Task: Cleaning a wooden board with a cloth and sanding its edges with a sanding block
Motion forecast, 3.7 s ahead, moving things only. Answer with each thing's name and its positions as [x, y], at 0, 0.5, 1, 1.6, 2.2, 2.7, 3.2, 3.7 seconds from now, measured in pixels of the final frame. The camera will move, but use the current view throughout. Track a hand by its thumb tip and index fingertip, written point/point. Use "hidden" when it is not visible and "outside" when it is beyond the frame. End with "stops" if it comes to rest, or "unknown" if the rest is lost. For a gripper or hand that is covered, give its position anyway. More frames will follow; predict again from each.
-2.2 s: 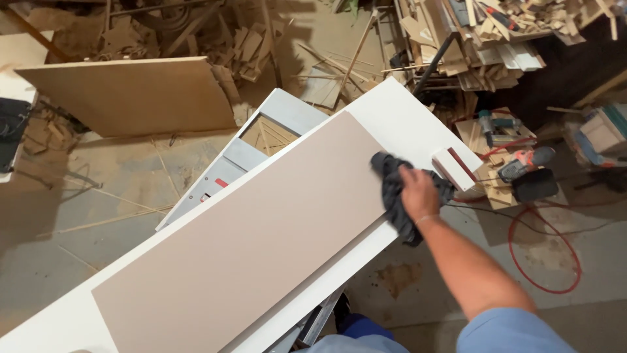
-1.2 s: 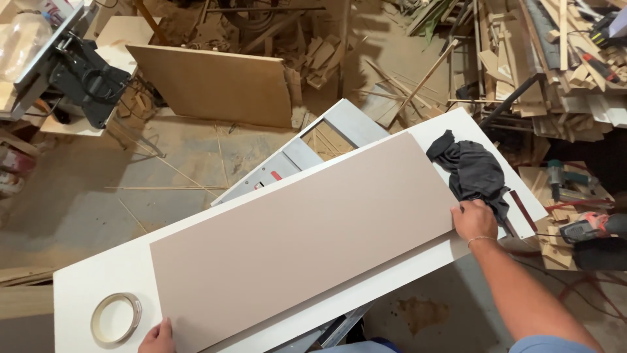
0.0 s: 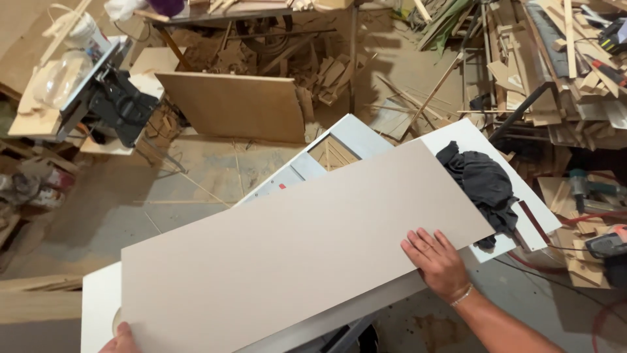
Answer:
long beige board: [299, 250] outside outside outside outside outside outside outside
right hand: [420, 252]/[402, 243] outside/[474, 327] [501, 339]/[482, 316] [443, 296]/[439, 283] [398, 300]/[398, 278] outside/[270, 342] outside outside

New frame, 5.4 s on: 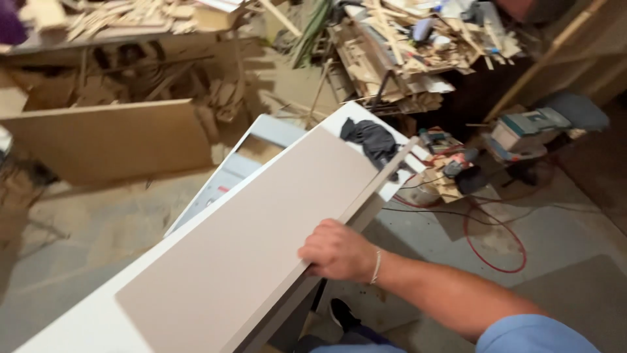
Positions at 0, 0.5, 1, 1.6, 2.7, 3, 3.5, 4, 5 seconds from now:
dark grey cloth: [372, 140] [372, 140] [372, 140] [390, 142] [378, 140] stops
long beige board: [299, 270] [329, 232] [347, 209] [353, 197] [378, 195] [378, 195] [371, 205] [367, 208] [370, 201]
sanding block: [415, 159] [415, 159] [407, 153] [434, 170] [421, 128] [426, 127] [408, 144] [416, 135] [413, 136]
right hand: [300, 277]/[309, 260] [429, 135]/[426, 117] [408, 166]/[407, 147] [435, 176]/[436, 177] [426, 145]/[418, 131] [426, 137]/[419, 130] [415, 154]/[408, 139] [419, 149]/[415, 128] [419, 149]/[413, 129]

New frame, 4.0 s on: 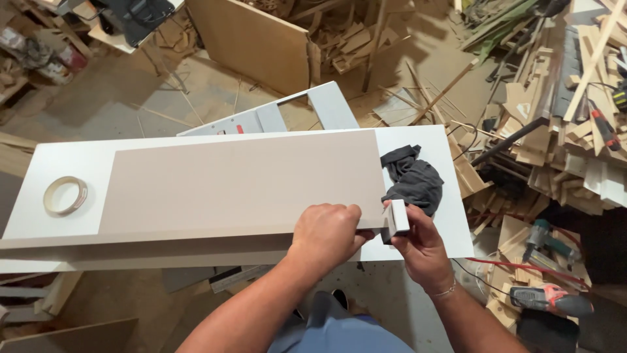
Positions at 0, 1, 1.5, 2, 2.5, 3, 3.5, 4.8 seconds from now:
long beige board: [191, 247] [218, 243] [228, 244] [229, 243] [225, 245] [214, 253] [217, 254] [124, 271]
sanding block: [397, 220] [401, 218] [399, 223] [398, 224] [389, 222] [396, 221] [388, 236] [421, 250]
left hand: [358, 236]/[346, 228] [360, 239]/[347, 228] [360, 239]/[344, 230] [360, 238]/[338, 231] [362, 236]/[339, 229] [365, 236]/[343, 230] [366, 237]/[350, 227] [186, 245]/[175, 233]
right hand: [390, 240]/[402, 211] [395, 239]/[406, 211] [392, 241]/[403, 214] [390, 241]/[401, 217] [385, 239]/[392, 217] [390, 241]/[399, 216] [386, 248]/[387, 226] [443, 238]/[442, 219]

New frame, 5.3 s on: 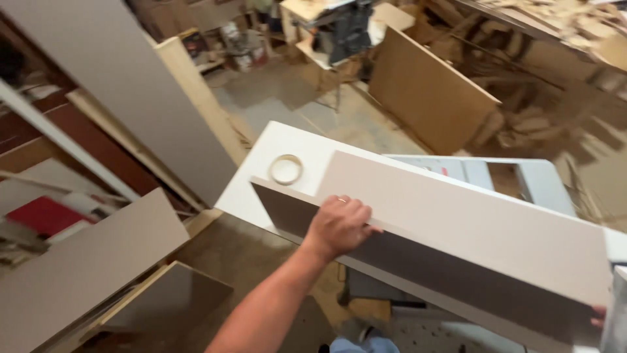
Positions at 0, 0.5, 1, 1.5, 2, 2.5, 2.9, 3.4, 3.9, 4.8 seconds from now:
long beige board: [421, 260] [360, 227] [356, 218] [355, 234] [352, 243] [369, 228] [360, 217] stops
sanding block: [613, 281] [491, 208] [300, 168] [244, 175] [245, 180] [288, 138] [284, 147] [275, 157] [272, 162] [247, 181]
left hand: [381, 229]/[361, 219] [300, 200]/[280, 193] [273, 200]/[273, 197] [273, 203]/[267, 202] [274, 207]/[272, 204] [271, 207]/[277, 200] [274, 155]/[269, 122] [266, 162]/[275, 149] [266, 173]/[277, 164] [242, 190]/[258, 176]

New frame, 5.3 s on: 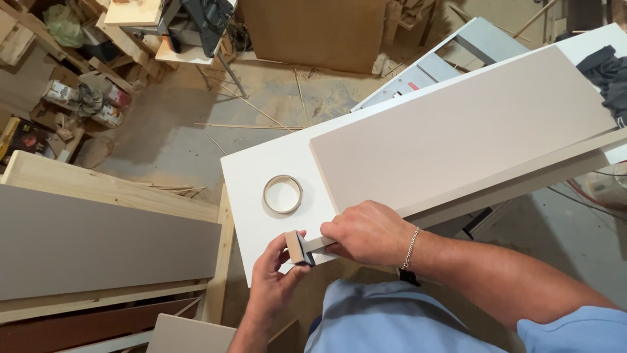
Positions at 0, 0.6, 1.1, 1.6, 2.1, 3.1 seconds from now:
sanding block: [298, 248] [299, 251] [299, 252] [302, 252] [280, 250] [295, 254]
left hand: [307, 266]/[300, 234] [307, 268]/[300, 235] [309, 269]/[302, 238] [309, 270]/[304, 238] [292, 265]/[281, 239] [304, 268]/[291, 244]

